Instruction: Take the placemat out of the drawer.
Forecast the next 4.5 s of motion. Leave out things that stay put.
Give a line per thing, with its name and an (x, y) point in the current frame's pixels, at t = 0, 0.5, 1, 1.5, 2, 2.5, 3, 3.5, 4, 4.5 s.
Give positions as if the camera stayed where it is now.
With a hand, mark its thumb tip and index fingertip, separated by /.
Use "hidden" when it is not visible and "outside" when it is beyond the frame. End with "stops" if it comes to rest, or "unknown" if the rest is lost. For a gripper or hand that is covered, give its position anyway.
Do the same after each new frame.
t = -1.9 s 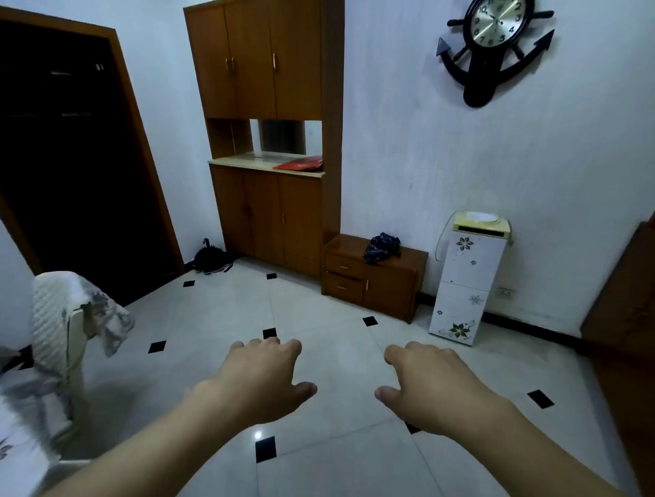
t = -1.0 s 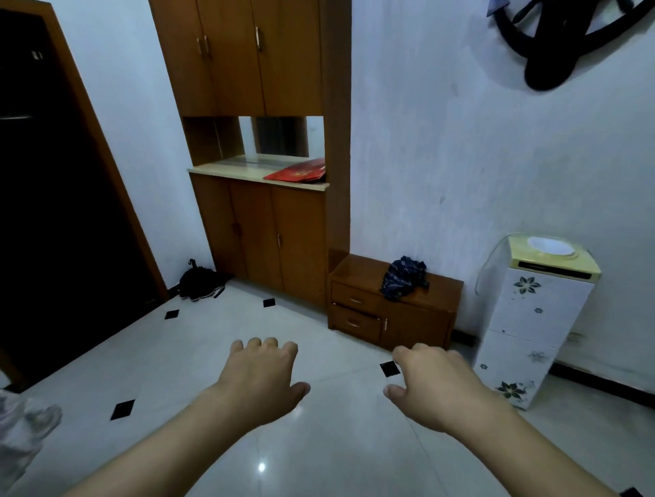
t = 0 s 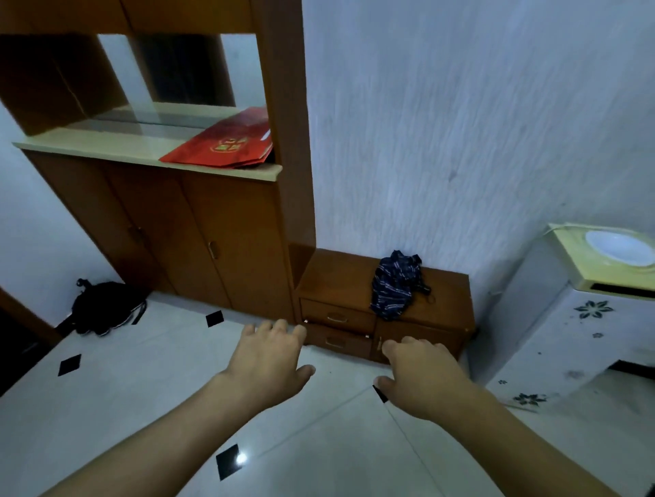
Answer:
wooden drawer with metal handle: (337, 318) (337, 318) (337, 318) (337, 318) (337, 315) (331, 338) (328, 334) (328, 341) stops
left hand: (317, 364)/(300, 333) (319, 288)/(311, 284) (330, 296)/(326, 291) (332, 319)/(331, 311) (331, 326)/(333, 320) (320, 354)/(323, 350) (322, 352)/(324, 351) (318, 341)/(306, 337) (307, 339)/(301, 332) (304, 325)/(295, 318)
right hand: (372, 372)/(382, 353) (357, 283)/(362, 281) (349, 294)/(352, 295) (337, 316)/(341, 312) (341, 327)/(339, 318) (334, 358)/(331, 355) (326, 356)/(326, 360) (339, 346)/(352, 347) (347, 346)/(353, 349) (350, 339)/(352, 343)

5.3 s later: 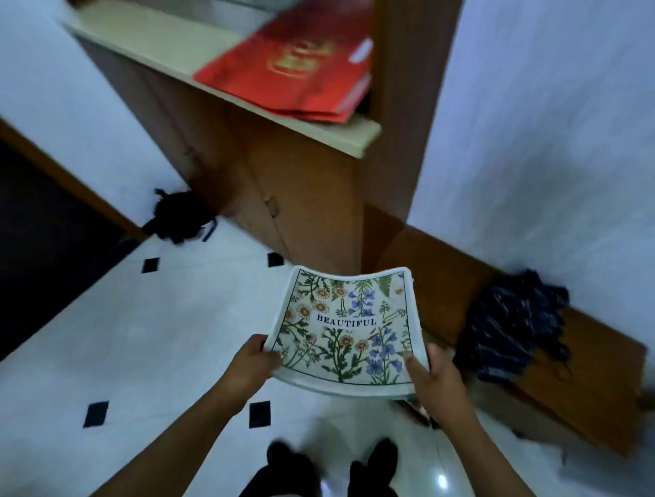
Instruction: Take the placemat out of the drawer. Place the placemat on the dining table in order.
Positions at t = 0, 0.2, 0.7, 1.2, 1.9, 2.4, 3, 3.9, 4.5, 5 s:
wildflower placemat printed BEAUTIFUL: (346, 328) (239, 322) outside outside hidden hidden hidden hidden hidden hidden
left hand: (280, 359)/(282, 348) (153, 401)/(165, 382) outside unknown
right hand: (406, 355)/(407, 356) (308, 328)/(313, 335) outside outside unknown

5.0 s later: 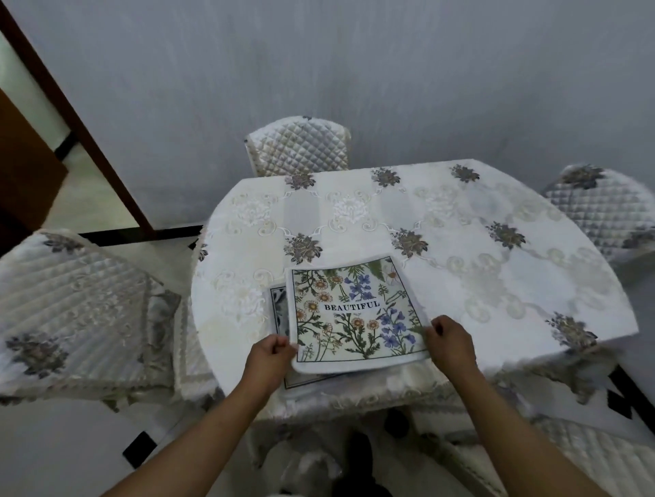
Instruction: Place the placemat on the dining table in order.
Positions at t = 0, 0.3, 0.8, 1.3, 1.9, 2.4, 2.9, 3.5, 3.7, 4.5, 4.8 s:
wildflower placemat printed BEAUTIFUL: (352, 310) (396, 311) (525, 309) (542, 287) (502, 292) (487, 299) stops
left hand: (295, 346)/(289, 356) (339, 352)/(334, 362) (483, 358)/(480, 368) (502, 333)/(503, 342) (473, 326)/(477, 330) (470, 338)/(464, 337) (499, 332)/(478, 316) (490, 326)/(469, 307) (485, 298)/(470, 282) (450, 265)/(435, 253) (457, 279)/(437, 265)
right hand: (427, 327)/(435, 339) (481, 332)/(497, 347) (627, 332)/(642, 346) (643, 313)/(651, 326) (570, 308)/(579, 318) (548, 321)/(554, 312) (503, 328)/(494, 308) (525, 307)/(517, 288) (491, 285)/(483, 268) (488, 261)/(481, 247) (499, 273)/(495, 257)

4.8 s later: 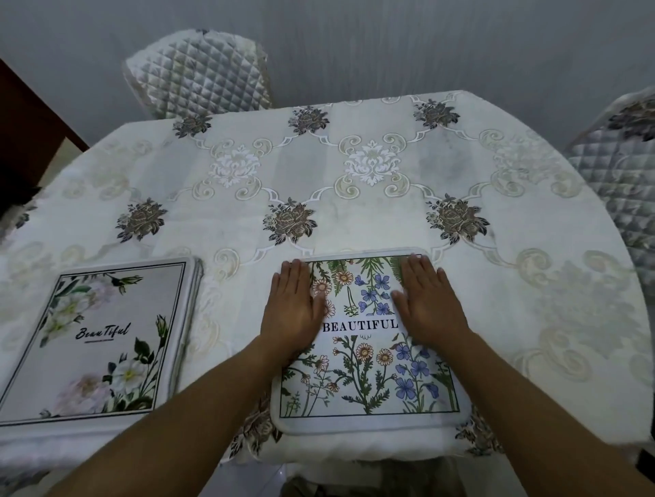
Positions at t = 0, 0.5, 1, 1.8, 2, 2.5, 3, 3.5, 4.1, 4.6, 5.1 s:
white rose placemat with script lettering: (98, 338) (98, 338) (98, 338) (95, 342) (81, 345) (100, 366) outside hidden hidden outside outside
left hand: (320, 291)/(302, 264) (321, 355)/(301, 316) (105, 422)/(105, 407) outside outside outside outside unknown
right hand: (396, 290)/(408, 259) (407, 355)/(418, 315) (271, 384)/(284, 378) (129, 386)/(130, 397) (116, 389)/(104, 414) (159, 491)/outside unknown

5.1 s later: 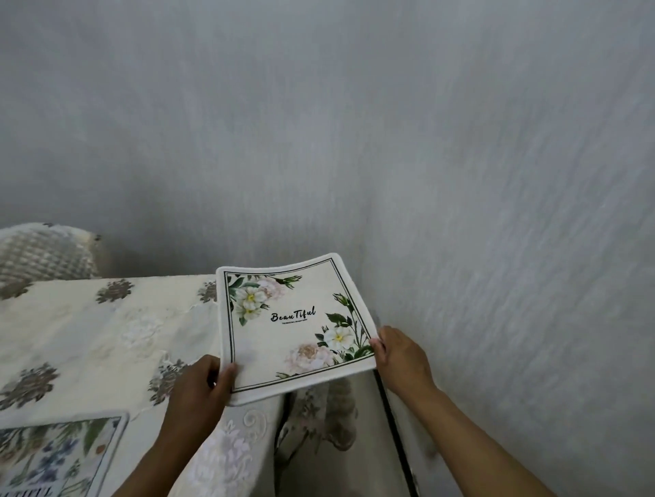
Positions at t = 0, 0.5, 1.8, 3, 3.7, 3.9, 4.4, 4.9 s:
white rose placemat with script lettering: (294, 321) (229, 301) (223, 354) (224, 363) stops
left hand: (232, 365)/(218, 388) (217, 345)/(223, 354) (246, 385)/(254, 383) (232, 377)/(211, 390) (170, 386)/(144, 399) (170, 384)/(144, 402) (238, 380)/(215, 397) (242, 386)/(233, 390)
right hand: (374, 339)/(381, 345) (293, 277)/(300, 280) (257, 315)/(263, 310) (246, 332)/(230, 334) (192, 332)/(174, 331) (194, 329)/(178, 328) (260, 325)/(243, 323) (246, 322)/(242, 319)

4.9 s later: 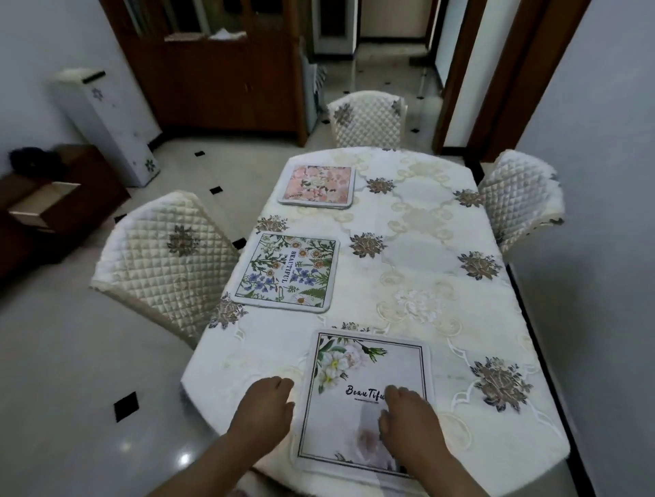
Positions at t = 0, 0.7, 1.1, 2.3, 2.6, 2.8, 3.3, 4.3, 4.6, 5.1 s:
pink floral placemat: (318, 184) (318, 184) (318, 184) (318, 184) (318, 184) (318, 184) (318, 184) (317, 182) (324, 161) (334, 103)
left hand: (286, 417)/(285, 406) outside outside (111, 145)/(117, 143) (173, 127)/(179, 126) (203, 125)/(211, 123) (263, 123)/(271, 124) (312, 158)/(311, 155) (324, 135)/(320, 133) (326, 78)/(323, 79)
right hand: (388, 428)/(392, 420) (58, 365)/(74, 357) (23, 296)/(39, 293) (136, 154)/(142, 159) (189, 140)/(191, 144) (214, 135)/(218, 140) (261, 137)/(265, 143) (303, 189)/(301, 190) (312, 164)/(314, 167) (323, 112)/(322, 108)

